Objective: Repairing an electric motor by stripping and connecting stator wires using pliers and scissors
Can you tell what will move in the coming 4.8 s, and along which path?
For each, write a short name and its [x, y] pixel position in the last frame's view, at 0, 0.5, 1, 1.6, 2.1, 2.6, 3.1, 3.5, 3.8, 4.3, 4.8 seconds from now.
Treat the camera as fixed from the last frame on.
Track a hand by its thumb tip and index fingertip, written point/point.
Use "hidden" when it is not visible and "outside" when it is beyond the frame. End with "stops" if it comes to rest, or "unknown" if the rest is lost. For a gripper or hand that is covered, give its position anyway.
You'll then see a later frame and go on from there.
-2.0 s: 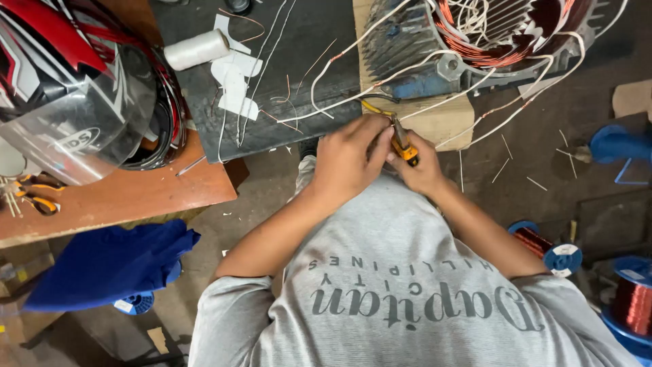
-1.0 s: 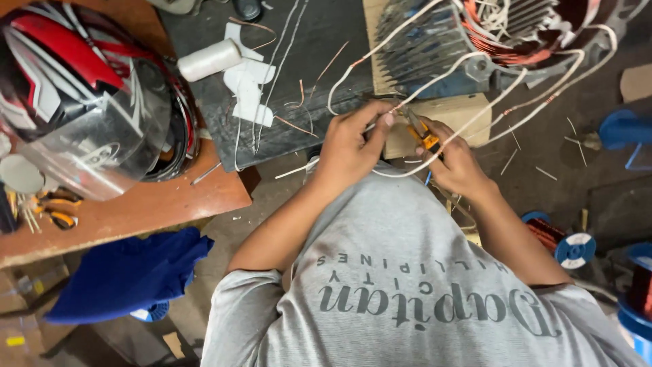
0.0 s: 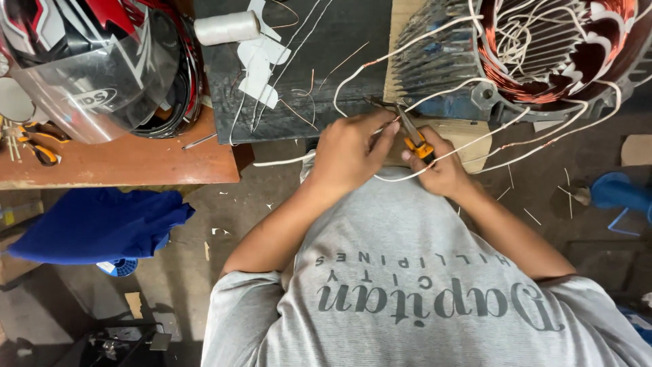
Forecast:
orange and black long-nose pliers: [418, 145] [423, 150] [423, 151] [417, 137] [407, 130] [405, 132] [413, 135] [416, 129] [416, 129] [416, 131] [485, 221]
white sleeved stator lead wire: [371, 63] [371, 63] [371, 63] [387, 82] [381, 87] [383, 86] [377, 75] [392, 73] [387, 75] [387, 76] [363, 79]
left hand: [394, 132]/[396, 121] [395, 129]/[401, 124] [365, 103]/[369, 87] [369, 94]/[370, 97] [365, 99]/[374, 105] [366, 98]/[373, 106] [366, 87]/[373, 82] [382, 78]/[385, 89] [381, 79]/[379, 92] [381, 81]/[376, 95] [478, 190]/[486, 166]
right hand: [407, 156]/[410, 145] [411, 162]/[415, 146] [419, 174]/[418, 140] [414, 153]/[417, 122] [403, 144]/[402, 114] [398, 144]/[402, 136] [407, 150]/[412, 125] [411, 146]/[428, 121] [413, 151]/[426, 123] [419, 159]/[426, 137] [473, 232]/[480, 227]

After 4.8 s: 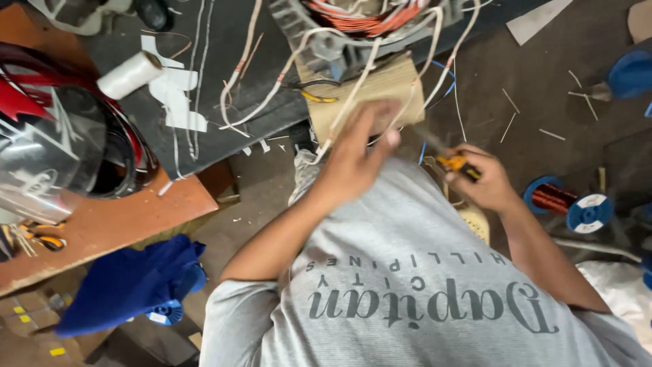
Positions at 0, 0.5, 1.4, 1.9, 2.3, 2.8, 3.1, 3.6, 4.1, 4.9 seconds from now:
orange and black long-nose pliers: [452, 161] [476, 109] [403, 120] [405, 123] [418, 139] [425, 132] [438, 133] [482, 128] [528, 104] [468, 47]
white sleeved stator lead wire: [414, 87] [399, 117] [370, 129] [357, 124] [363, 123] [356, 120] [375, 110] [386, 106] [419, 83] [419, 83]
white sleeved stator lead wire: [450, 61] [450, 61] [450, 61] [450, 61] [450, 61] [450, 61] [450, 61] [450, 61] [461, 68] [471, 82]
left hand: [395, 136]/[395, 108] [395, 132]/[395, 126] [369, 136]/[375, 134] [362, 130]/[363, 133] [367, 130]/[364, 133] [364, 126]/[360, 116] [375, 118]/[372, 113] [376, 114]/[381, 104] [456, 80]/[460, 64] [461, 94]/[459, 113]
right hand: [443, 177]/[451, 169] [468, 122]/[478, 114] [394, 136]/[400, 128] [399, 139]/[410, 113] [406, 155]/[411, 141] [422, 152]/[415, 126] [437, 151]/[430, 124] [474, 149]/[471, 137] [517, 115]/[516, 117] [461, 45]/[453, 50]

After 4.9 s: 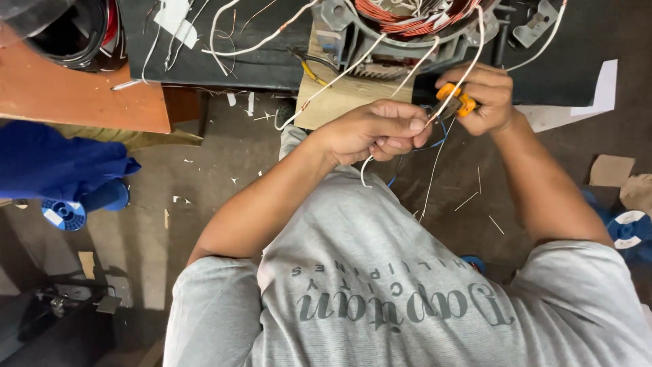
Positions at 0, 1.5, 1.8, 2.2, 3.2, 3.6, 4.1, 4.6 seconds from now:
orange and black long-nose pliers: [454, 99] [452, 134] [461, 128] [459, 97] hidden hidden hidden [445, 74]
white sleeved stator lead wire: [434, 117] [431, 104] [426, 117] [396, 105] hidden hidden [386, 85] [386, 85]
left hand: [424, 126]/[416, 144] [420, 116]/[421, 108] [415, 121]/[422, 116] [330, 145]/[338, 149] [141, 83]/[161, 87] [194, 96]/[204, 93] [235, 81]/[247, 81] [257, 158]/[260, 157]
right hand: [450, 93]/[443, 96] [435, 145]/[448, 151] [449, 141]/[457, 139] [451, 116]/[463, 114] [459, 134]/[455, 134] [366, 144]/[369, 134] [342, 149]/[334, 147] [358, 141]/[352, 146]

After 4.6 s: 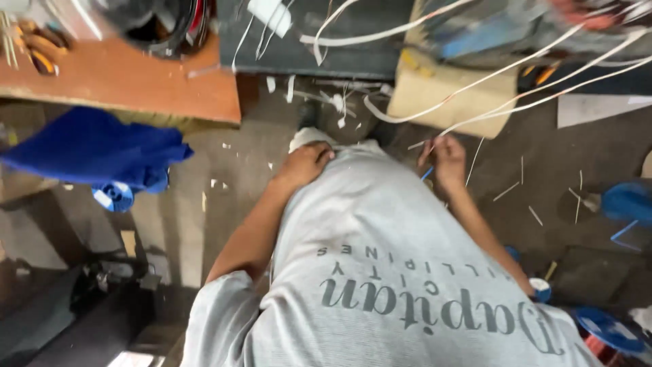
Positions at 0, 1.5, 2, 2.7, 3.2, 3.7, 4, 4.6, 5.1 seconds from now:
red, black and white motorcycle helmet: [132, 15] [132, 15] [132, 15] [132, 15] [132, 15] outside outside outside [99, 1]
left hand: [332, 154]/[332, 152] [233, 207]/[234, 203] [191, 206]/[193, 205] [200, 228]/[203, 225] [150, 136]/[157, 129] [101, 62]/[101, 49] [91, 77]/[80, 62] [109, 65]/[117, 66] [202, 179]/[208, 173]
right hand: [431, 138]/[424, 143] [308, 234]/[309, 221] [274, 203]/[276, 196] [278, 213]/[281, 204] [212, 122]/[233, 105] [139, 53]/[187, 35] [142, 66]/[203, 58] [177, 75]/[211, 65] [280, 186]/[287, 179]

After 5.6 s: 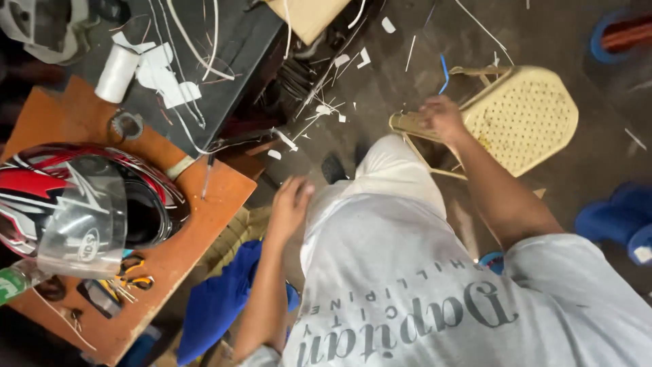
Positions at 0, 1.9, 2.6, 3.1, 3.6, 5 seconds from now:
long white insulation sleeve: [484, 29] outside outside outside outside outside
left hand: [312, 187]/[310, 181] outside outside outside outside outside
right hand: [421, 109]/[427, 99] outside outside outside outside outside

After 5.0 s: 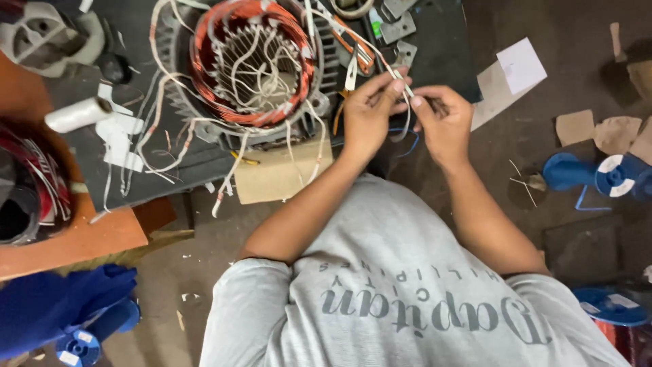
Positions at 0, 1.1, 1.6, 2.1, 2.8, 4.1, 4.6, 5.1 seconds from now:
long white insulation sleeve: [407, 102] [423, 126] [429, 131] [448, 130] [470, 179] [207, 239] [86, 233] [45, 275]
white sleeved stator lead wire: [372, 48] [380, 60] [382, 57] [385, 66] [377, 77] [377, 77] hidden hidden
left hand: [401, 80]/[400, 68] [397, 80]/[399, 74] [395, 78]/[399, 72] [400, 90]/[379, 61] [474, 180]/[470, 175] [169, 249]/[177, 245] [83, 210]/[79, 212] [14, 255]/[15, 250]
right hand: [415, 98]/[415, 91] [433, 143]/[431, 143] [433, 141]/[436, 145] [448, 131]/[449, 134] [466, 180]/[468, 187] [240, 240]/[235, 229] [266, 185]/[279, 189] [127, 242]/[139, 238]

